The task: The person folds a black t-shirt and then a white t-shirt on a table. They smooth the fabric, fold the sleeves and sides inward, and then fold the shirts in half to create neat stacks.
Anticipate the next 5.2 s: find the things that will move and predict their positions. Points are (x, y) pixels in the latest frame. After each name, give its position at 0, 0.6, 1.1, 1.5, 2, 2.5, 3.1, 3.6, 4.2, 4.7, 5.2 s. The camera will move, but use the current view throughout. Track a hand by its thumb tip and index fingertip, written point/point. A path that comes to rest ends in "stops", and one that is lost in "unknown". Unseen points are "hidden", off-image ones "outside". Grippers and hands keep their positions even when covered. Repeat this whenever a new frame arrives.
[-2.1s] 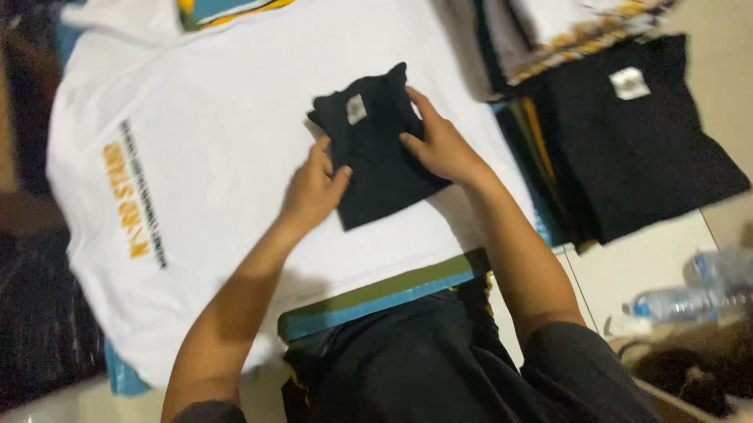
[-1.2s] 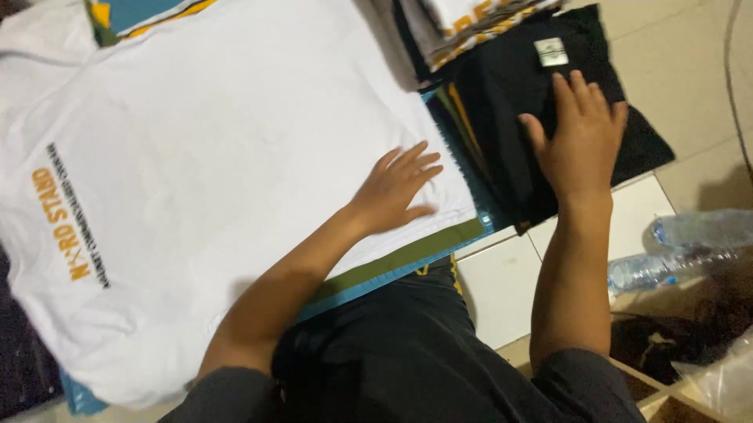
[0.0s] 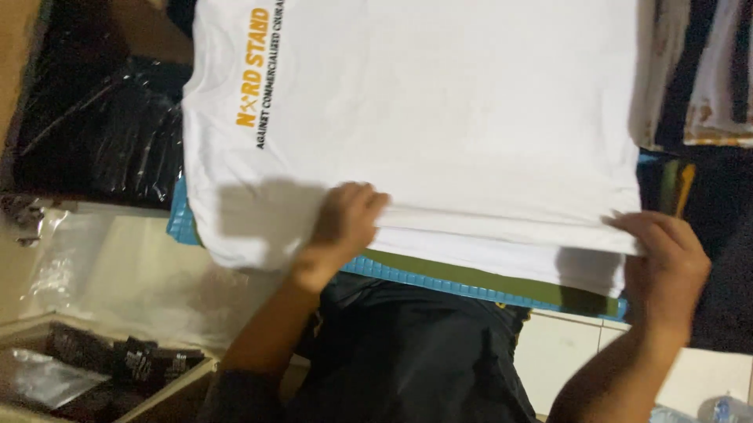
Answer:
white t-shirt with orange print: (424, 106) (420, 105) (440, 69) (435, 72) (426, 58) (432, 57) (425, 69) (423, 113) (444, 122) (462, 116) (444, 110)
left hand: (366, 211)/(385, 202) (183, 199)/(189, 170) (212, 12)/(213, 12) (201, 73)/(194, 80) (190, 84)/(191, 79) (178, 83)/(183, 83) (163, 97)/(161, 109) (174, 142)/(157, 148) (265, 40)/(267, 28) outside (213, 103)/(220, 89)
right hand: (642, 266)/(616, 220) (660, 177)/(661, 162) (654, 72)/(662, 52) (625, 137)/(655, 97) (639, 152)/(670, 151) (663, 147)/(670, 144) (664, 165)/(682, 150) (635, 206)/(676, 172) (332, 62)/(328, 11) (354, 36)/(363, 30) (304, 117)/(316, 106)

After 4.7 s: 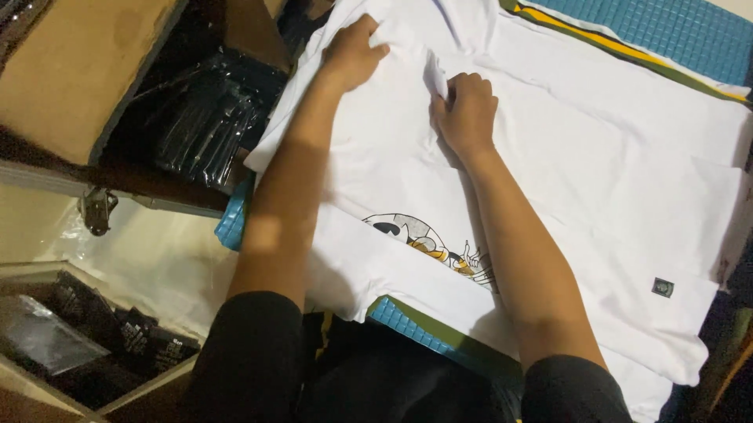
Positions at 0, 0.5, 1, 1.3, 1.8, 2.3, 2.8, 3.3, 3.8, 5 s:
white t-shirt with orange print: (518, 194) (509, 192) (495, 180) (491, 170) (491, 170) (490, 164) (500, 194) (471, 189) (475, 194) (474, 185)
left hand: (385, 48)/(374, 37) (290, 130)/(303, 120) (373, 168)/(381, 140) (393, 177)/(387, 130) (585, 120)/(590, 89) (554, 101)/(545, 88) (495, 147)/(501, 157) (466, 202)/(472, 202) (466, 206)/(472, 205) (302, 55)/(301, 52)
right hand: (440, 99)/(451, 96) (381, 176)/(396, 169) (389, 198)/(390, 155) (507, 173)/(526, 131) (670, 143)/(707, 154) (707, 143)/(739, 169) (741, 270)/(741, 274) (710, 327)/(711, 301) (706, 287)/(710, 299) (472, 45)/(480, 50)

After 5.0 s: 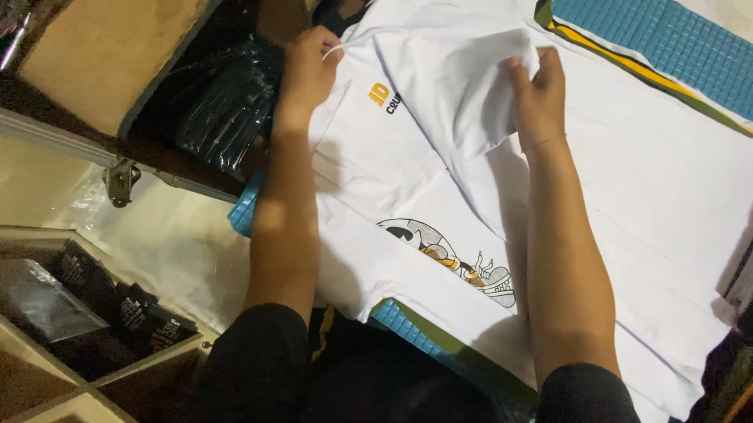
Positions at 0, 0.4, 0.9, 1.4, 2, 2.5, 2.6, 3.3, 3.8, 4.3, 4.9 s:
white t-shirt with orange print: (494, 200) (496, 214) (494, 214) (470, 214) (473, 207) (483, 227) (483, 227) (482, 220) (520, 234) (499, 234) (499, 234)
left hand: (337, 53)/(337, 50) (334, 66)/(337, 58) (331, 63)/(344, 53) (328, 67)/(341, 54) (319, 59)/(336, 46) (383, 181)/(393, 158) (342, 187)/(366, 177) (306, 168)/(307, 167) (350, 113)/(368, 82) (442, 187)/(456, 146) (561, 306)/(594, 279)
right hand: (511, 61)/(518, 66) (355, 219)/(351, 205) (352, 255)/(351, 253) (660, 328)/(684, 290) (683, 353)/(736, 316) (677, 298)/(718, 317) (672, 296)/(704, 303) (400, 223)/(383, 202) (440, 167)/(440, 142) (499, 195)/(500, 173) (703, 335)/(732, 329)

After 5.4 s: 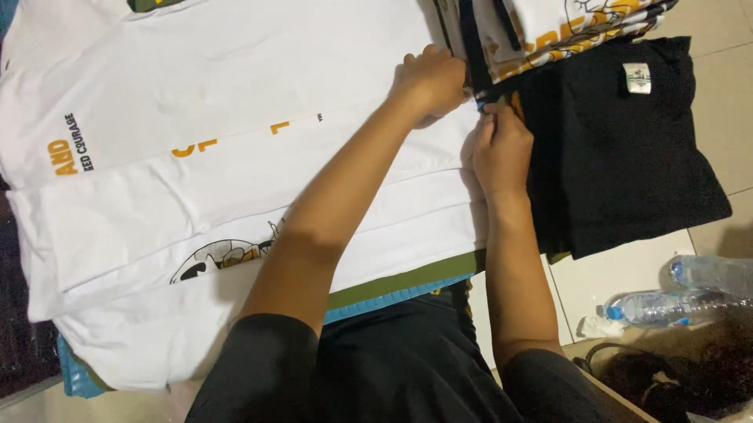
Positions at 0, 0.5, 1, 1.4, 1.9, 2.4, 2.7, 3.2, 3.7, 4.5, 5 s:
white t-shirt with orange print: (259, 194) (266, 193) (262, 191) (202, 208) (205, 210) (203, 202) (192, 209) (193, 217) (183, 210) stops
left hand: (468, 90)/(459, 85) (484, 59)/(478, 70) (429, 163)/(431, 124) (293, 170)/(324, 153) (239, 178)/(223, 145) (240, 192)/(219, 199) (248, 229)/(228, 239) (232, 233)/(212, 238) (217, 209)/(198, 210) (277, 216)/(249, 174) (265, 227)/(230, 201)
right hand: (494, 121)/(486, 106) (469, 125)/(478, 123) (465, 138)/(466, 124) (381, 154)/(375, 108) (303, 152)/(295, 145) (306, 154)/(308, 143) (297, 164)/(301, 153) (288, 180)/(286, 151) (275, 193)/(282, 147) (299, 199)/(317, 149) (325, 170)/(345, 141)

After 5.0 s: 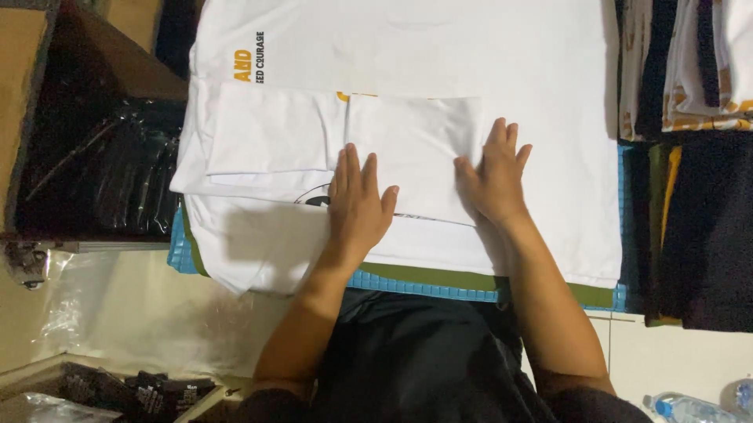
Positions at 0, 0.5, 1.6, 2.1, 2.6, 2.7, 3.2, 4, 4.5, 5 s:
white t-shirt with orange print: (341, 150) (506, 153) (407, 144) (412, 152) (412, 152) (412, 152) (408, 150) (410, 139) (410, 140) (446, 160)
left hand: (395, 188)/(374, 155) (521, 191)/(522, 160) (343, 126)/(332, 97) (406, 154)/(401, 118) (413, 137)/(405, 101) (406, 141)/(395, 103) (388, 179)/(382, 160) (362, 95)/(360, 78) (362, 157)/(349, 144) (412, 157)/(394, 148)
right hand: (463, 159)/(489, 140) (651, 130)/(655, 134) (436, 180)/(460, 132) (464, 218)/(473, 175) (419, 146)/(441, 111) (423, 152)/(452, 116) (453, 159)/(487, 134) (411, 220)/(412, 189) (455, 163)/(480, 148) (491, 169)/(505, 159)

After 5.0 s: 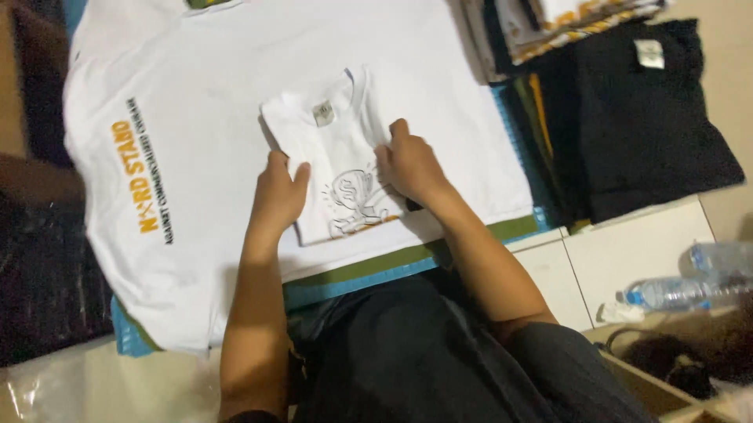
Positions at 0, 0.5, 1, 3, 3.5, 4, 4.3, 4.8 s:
white t-shirt with orange print: (339, 159) (614, 138) stops
white t-shirt with orange print: (247, 135) (247, 135) (247, 135) (348, 140) (339, 128) (332, 117) (325, 117) (314, 128)
left hand: (305, 169)/(290, 166) (578, 173)/(564, 151) (598, 149)/(574, 126) (138, 354)/(138, 329) unknown
right hand: (381, 152)/(393, 138) (720, 114)/outside (712, 94)/outside (525, 148)/(517, 135) unknown

